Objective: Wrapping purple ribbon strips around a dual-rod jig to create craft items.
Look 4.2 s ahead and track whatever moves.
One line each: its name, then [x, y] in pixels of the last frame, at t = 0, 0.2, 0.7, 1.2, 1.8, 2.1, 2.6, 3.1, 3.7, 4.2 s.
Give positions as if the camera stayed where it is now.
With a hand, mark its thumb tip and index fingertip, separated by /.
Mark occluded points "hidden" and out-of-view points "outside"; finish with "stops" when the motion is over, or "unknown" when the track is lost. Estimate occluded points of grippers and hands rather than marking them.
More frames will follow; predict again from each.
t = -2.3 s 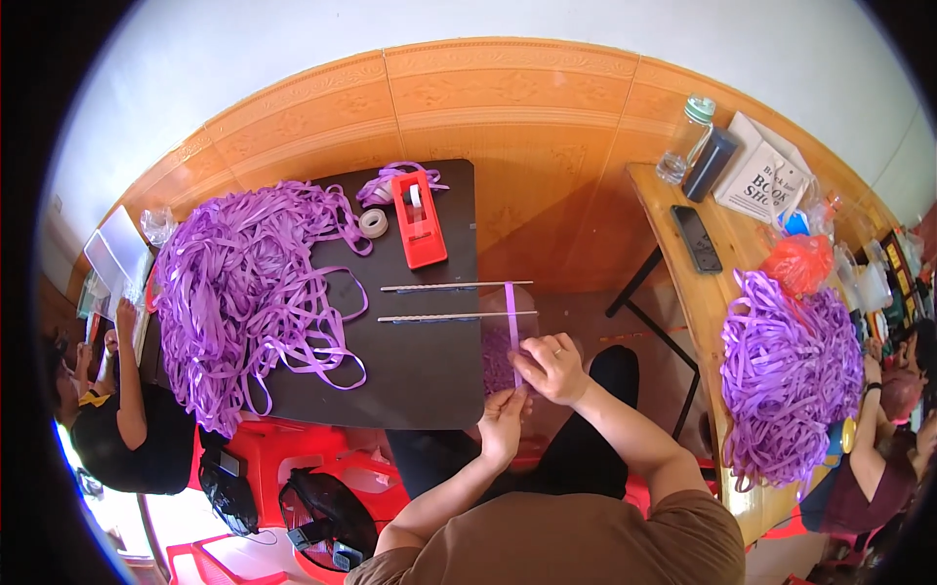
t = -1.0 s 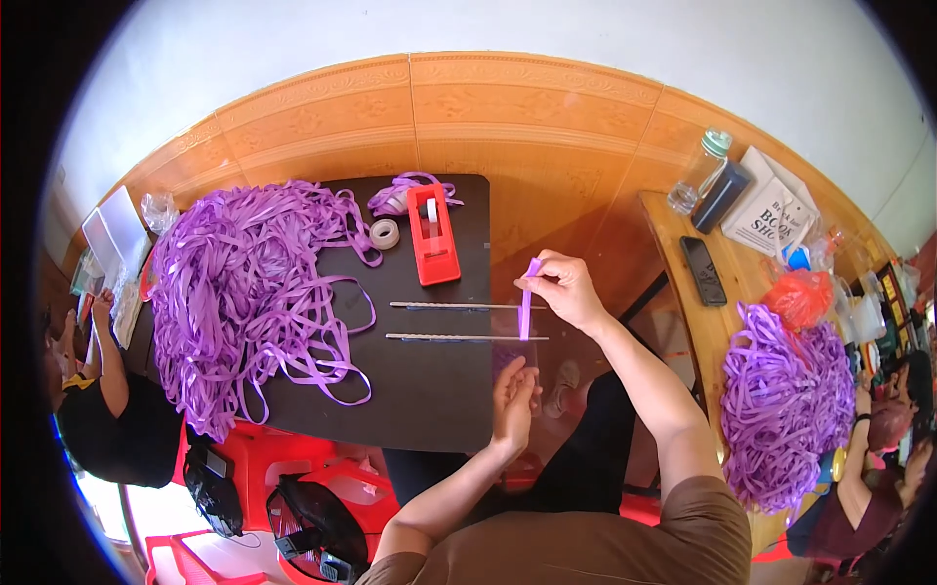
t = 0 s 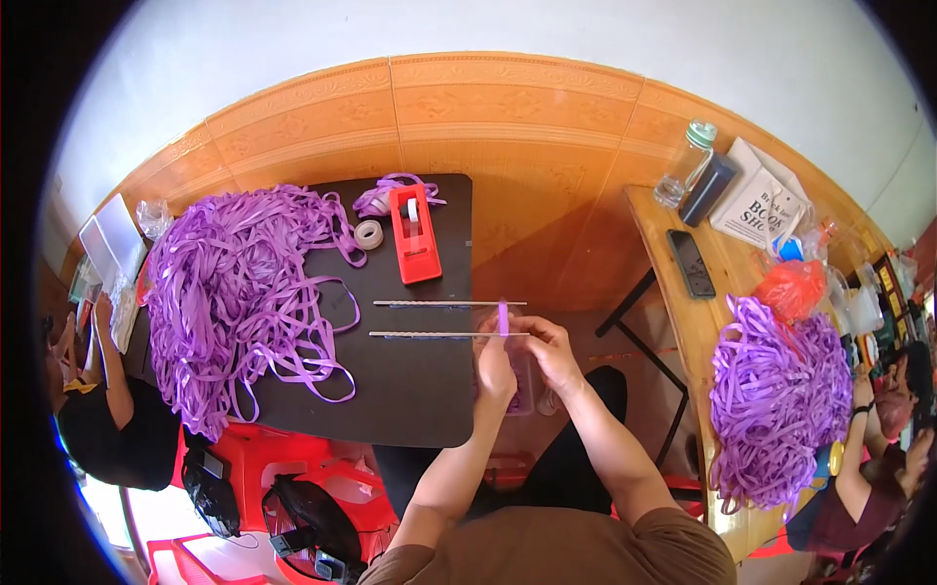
piece of clear tape: hidden hidden hidden hidden hidden hidden [421, 250] [428, 273] [484, 282] [508, 314]
left hand: [502, 325]/[506, 313] [501, 328]/[506, 316] [504, 335]/[511, 325] [512, 348]/[510, 336] [466, 319]/[514, 332] [465, 323]/[512, 337] [467, 325]/[522, 330] [472, 335]/[513, 327] [469, 332]/[517, 335] [467, 335]/[516, 336]
right hand: [518, 338]/[511, 325] [504, 348]/[497, 333] [511, 346]/[505, 342] [507, 345]/[499, 348] [543, 321]/[536, 324] [469, 280]/[466, 274] [418, 241]/[423, 250] [427, 280]/[432, 283] [491, 293]/[498, 297] [513, 328]/[524, 331]

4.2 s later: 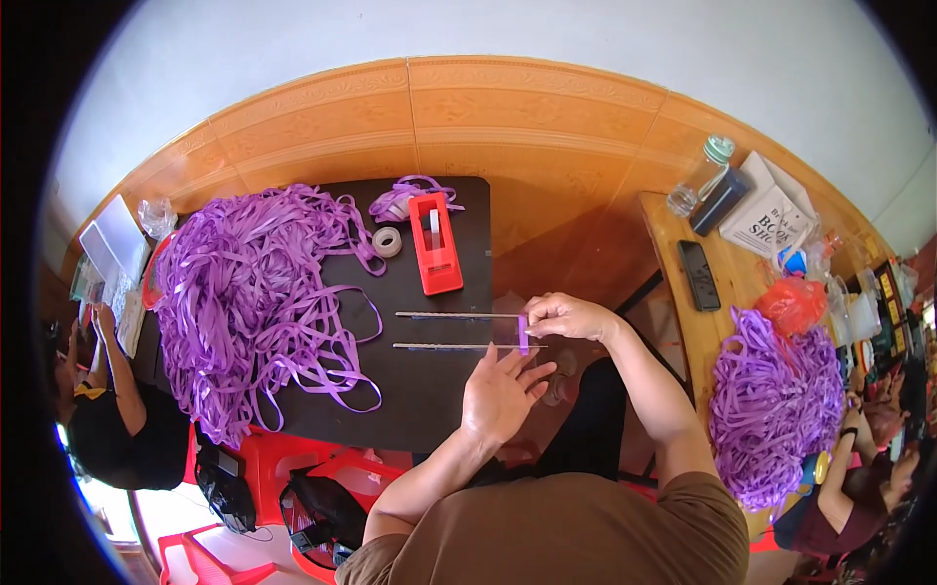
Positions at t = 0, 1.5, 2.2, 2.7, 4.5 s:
right hand: [531, 336]/[541, 338] [518, 331]/[541, 330] [547, 334]/[540, 337] [516, 336]/[510, 336] [531, 322]/[543, 305]

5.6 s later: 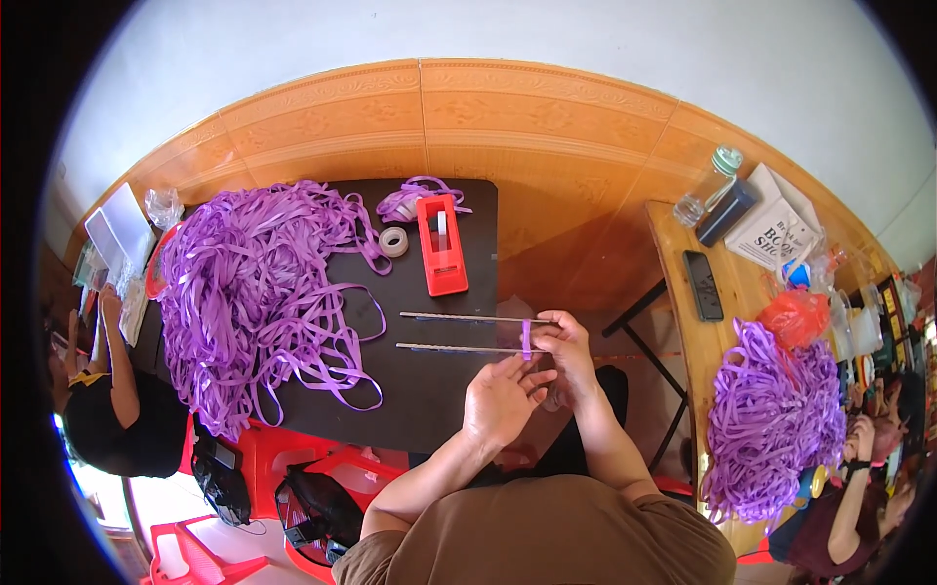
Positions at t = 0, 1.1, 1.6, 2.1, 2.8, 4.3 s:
purple ribbon strip: [526, 339] [537, 345] [532, 362] hidden hidden hidden
purple ribbon strip: [356, 401] [356, 401] [356, 401] [414, 392] [482, 401] [487, 402]
left hand: [503, 361]/[533, 354] [565, 379]/[575, 362] [499, 428]/[504, 408] [493, 423]/[492, 416] [465, 556]/[438, 543] [417, 501]/[413, 500]
right hand: [539, 336]/[542, 318] [538, 321]/[537, 317] [547, 345]/[545, 335] [517, 407]/[506, 392] [594, 390]/[566, 394] [611, 395]/[585, 396]

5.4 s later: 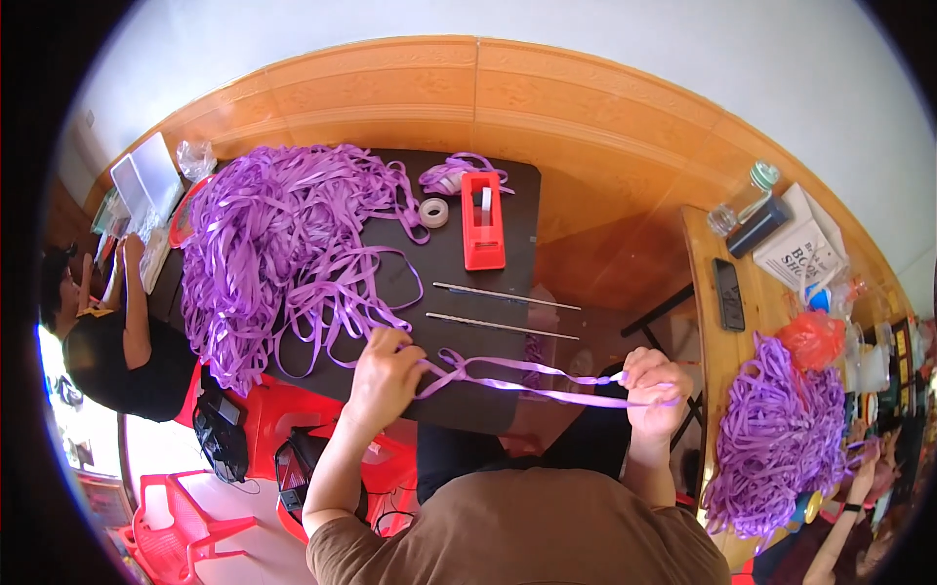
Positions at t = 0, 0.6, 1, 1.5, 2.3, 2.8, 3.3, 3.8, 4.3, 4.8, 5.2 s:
purple ribbon strip: [527, 380] [621, 404] [624, 394] [593, 373] [587, 351] [561, 317] [549, 340] [542, 353] [535, 372] stops
left hand: [421, 363]/[417, 359] [557, 381]/[568, 360] [592, 390]/[594, 389] [583, 385]/[580, 388] [580, 364]/[587, 361] [555, 336]/[560, 328] [550, 369]/[556, 369] [540, 398]/[545, 397] [530, 413]/[531, 405] [532, 436]/[521, 432] [532, 441]/[521, 440]
right hand: [679, 398]/[640, 389] [705, 359]/[654, 380] [647, 373]/[628, 362] [588, 372]/[582, 358] [596, 323]/[596, 317] [563, 297]/[562, 289] [541, 351]/[533, 349] [520, 409]/[520, 406] [520, 447]/[520, 446] stops

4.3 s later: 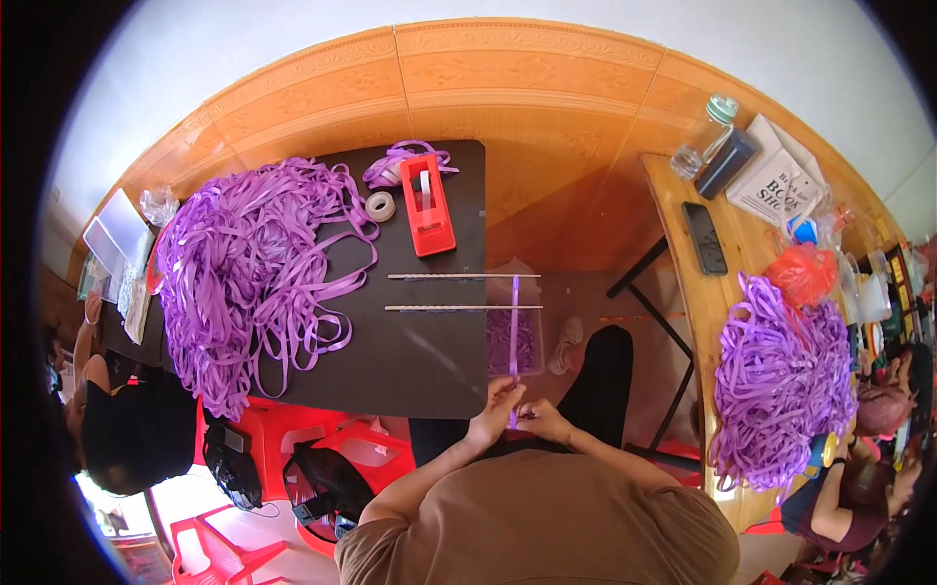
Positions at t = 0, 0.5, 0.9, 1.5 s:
left hand: [516, 390]/[517, 382] [524, 413]/[512, 411] [524, 419]/[514, 419] [526, 384]/[524, 382]

